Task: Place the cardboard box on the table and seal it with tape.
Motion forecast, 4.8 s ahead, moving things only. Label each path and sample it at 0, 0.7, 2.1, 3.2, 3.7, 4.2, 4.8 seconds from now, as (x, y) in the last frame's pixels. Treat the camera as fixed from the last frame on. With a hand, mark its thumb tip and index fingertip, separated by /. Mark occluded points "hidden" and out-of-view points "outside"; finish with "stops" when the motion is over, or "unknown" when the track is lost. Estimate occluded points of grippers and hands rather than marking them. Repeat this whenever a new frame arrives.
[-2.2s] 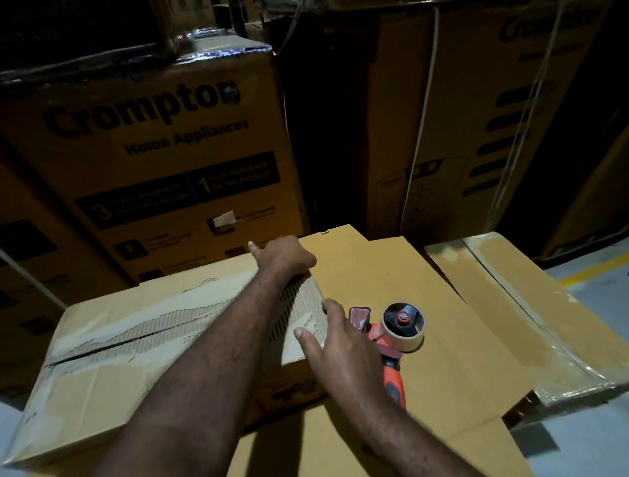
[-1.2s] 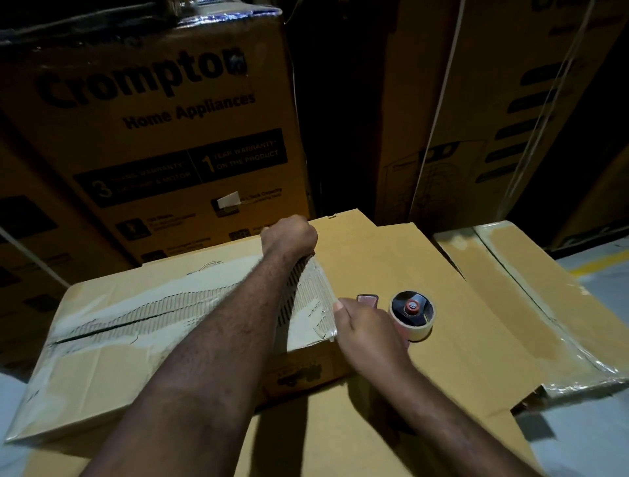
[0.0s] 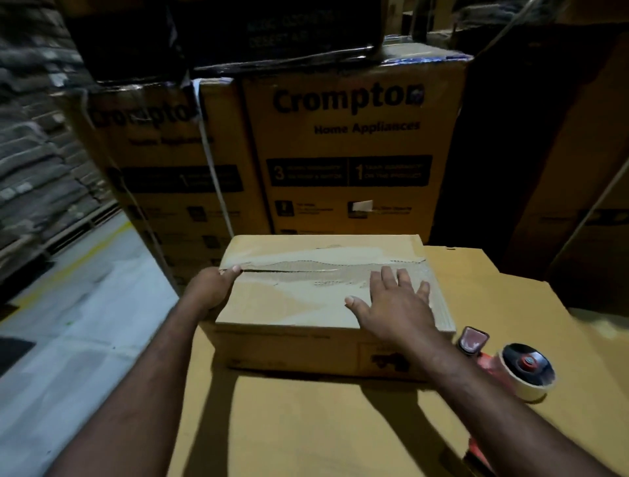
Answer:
cardboard box with torn pale top: (329, 300) (329, 300) (329, 300) (318, 299) (319, 299) (313, 304) (319, 306)
left hand: (238, 264)/(226, 281) (227, 267)/(224, 282) (303, 283)/(309, 263) (226, 263)/(233, 261) (233, 249)/(238, 242) (240, 255)/(242, 260) (237, 252)/(238, 242)
right hand: (351, 292)/(374, 266) (226, 309)/(235, 281) (297, 289)/(300, 275) (423, 273)/(418, 257) (423, 274)/(427, 279) (431, 285)/(425, 287) (435, 287)/(426, 288)

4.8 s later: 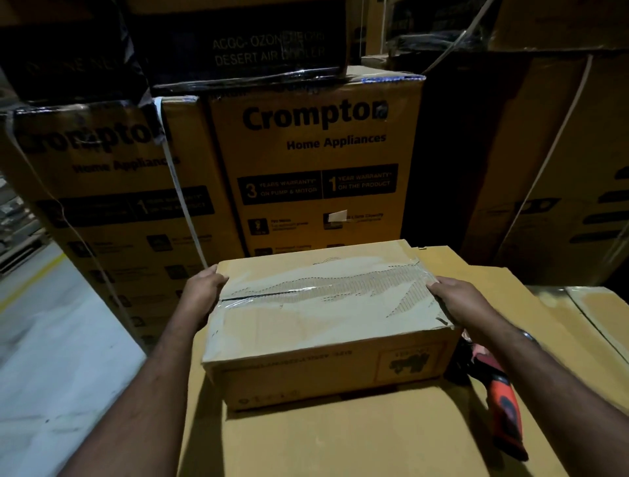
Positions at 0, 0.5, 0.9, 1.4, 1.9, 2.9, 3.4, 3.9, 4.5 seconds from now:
cardboard box with torn pale top: (329, 320) (324, 326) (385, 239) outside outside outside outside outside outside
left hand: (224, 278)/(221, 267) (223, 341)/(209, 329) (246, 239)/(225, 218) (564, 239)/(529, 211) outside/(616, 231) (577, 289)/(574, 281) (589, 300)/(567, 289) (617, 285)/(583, 272) (577, 350)/(558, 344)
right hand: (431, 283)/(422, 285) (436, 290)/(428, 283) (525, 223)/(516, 211) outside outside outside outside outside (618, 323)/(578, 302)

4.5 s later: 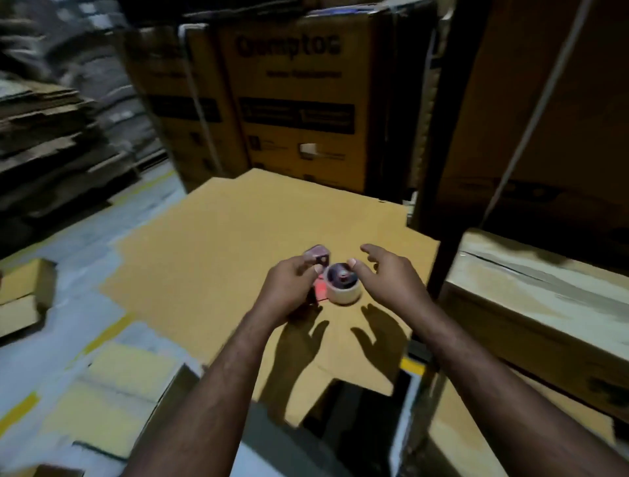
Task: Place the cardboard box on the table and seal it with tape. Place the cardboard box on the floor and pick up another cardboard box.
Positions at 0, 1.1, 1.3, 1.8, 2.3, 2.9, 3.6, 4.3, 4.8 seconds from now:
plain brown cardboard box: hidden outside outside outside outside outside outside outside (119, 203)
left hand: (319, 267)/(321, 264) outside outside outside outside outside outside outside outside
right hand: (352, 257)/(362, 243) outside outside outside outside outside outside outside (99, 231)/(113, 203)

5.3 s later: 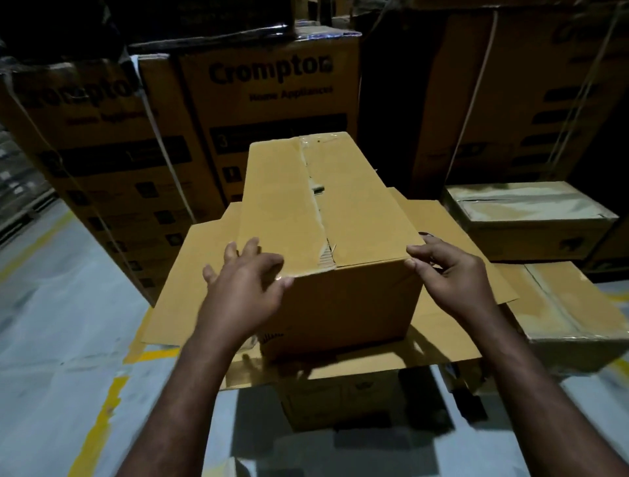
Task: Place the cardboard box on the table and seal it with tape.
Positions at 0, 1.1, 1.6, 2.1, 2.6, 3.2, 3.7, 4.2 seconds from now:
plain brown cardboard box: (324, 241) (313, 248) (306, 245) (331, 229) stops
red and black tape dispenser: hidden (420, 255) (432, 186) (374, 128) (330, 115) (312, 85) (309, 94) (309, 105)
left hand: (298, 279)/(285, 256) (380, 271)/(378, 227) (379, 260)/(377, 224) (306, 91)/(330, 136) (307, 118)/(314, 130) (292, 113)/(296, 112) (289, 102)/(293, 113) (292, 125)/(294, 125)
right hand: (410, 267)/(408, 249) (406, 271)/(414, 279) (431, 206)/(431, 207) (380, 177)/(391, 138) (335, 168)/(352, 129) (317, 129)/(333, 94) (314, 126)/(327, 97) (313, 132)/(326, 108)

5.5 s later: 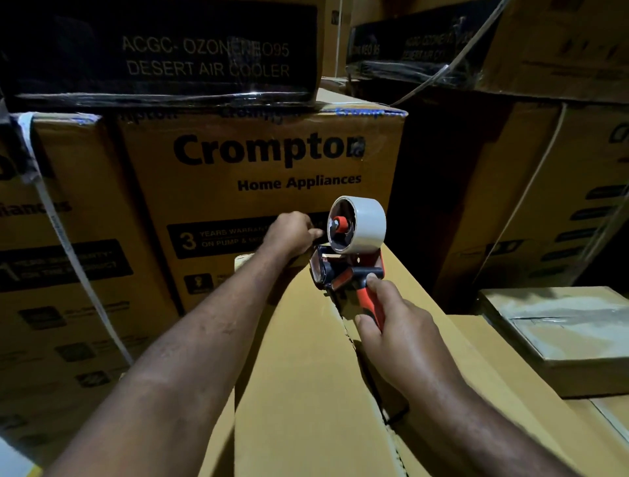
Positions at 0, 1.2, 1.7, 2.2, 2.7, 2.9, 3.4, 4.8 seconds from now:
red and black tape dispenser: (354, 261) (413, 377) outside outside outside outside outside outside
left hand: (317, 234)/(309, 237) (345, 276)/(337, 256) (349, 277)/(339, 253) (373, 417)/(367, 363) outside outside outside outside
right hand: (361, 308)/(370, 269) (426, 476)/(433, 386) outside outside outside/(550, 463) outside/(552, 471) outside outside

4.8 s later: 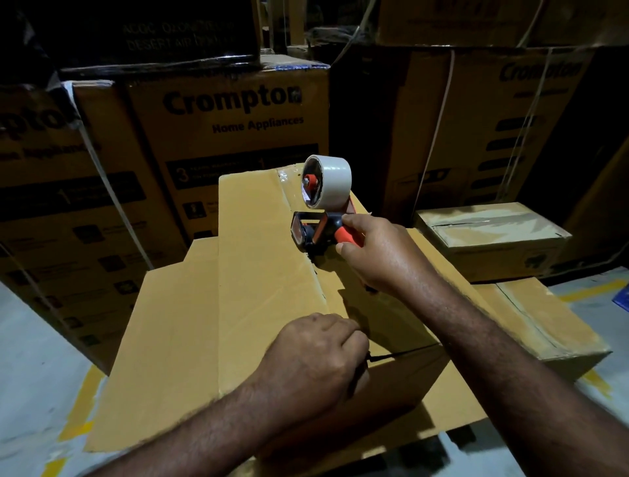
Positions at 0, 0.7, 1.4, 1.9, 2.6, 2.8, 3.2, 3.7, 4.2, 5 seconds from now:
plain brown cardboard box: (314, 295) (318, 295) (326, 293) (326, 298) (316, 306) (318, 307) (324, 299) (330, 277) (325, 277) (319, 279)
red and black tape dispenser: (326, 220) (324, 223) (323, 240) (319, 246) (326, 249) (328, 249) (332, 242) (352, 236) (376, 258) (412, 300)
left hand: (362, 356)/(352, 347) (356, 345)/(343, 350) (339, 350)/(337, 345) (338, 374)/(334, 372) (360, 385)/(360, 362) (364, 384)/(355, 372) (366, 381)/(354, 374) (393, 333)/(384, 338) (403, 337)/(395, 333) (394, 324)/(361, 246)
right hand: (338, 239)/(345, 205) (333, 259)/(334, 230) (335, 277)/(334, 244) (332, 279)/(341, 234) (338, 285)/(349, 239) (339, 286)/(352, 240) (346, 276)/(353, 233) (372, 264)/(367, 225) (406, 295)/(399, 244) (447, 364)/(437, 289)

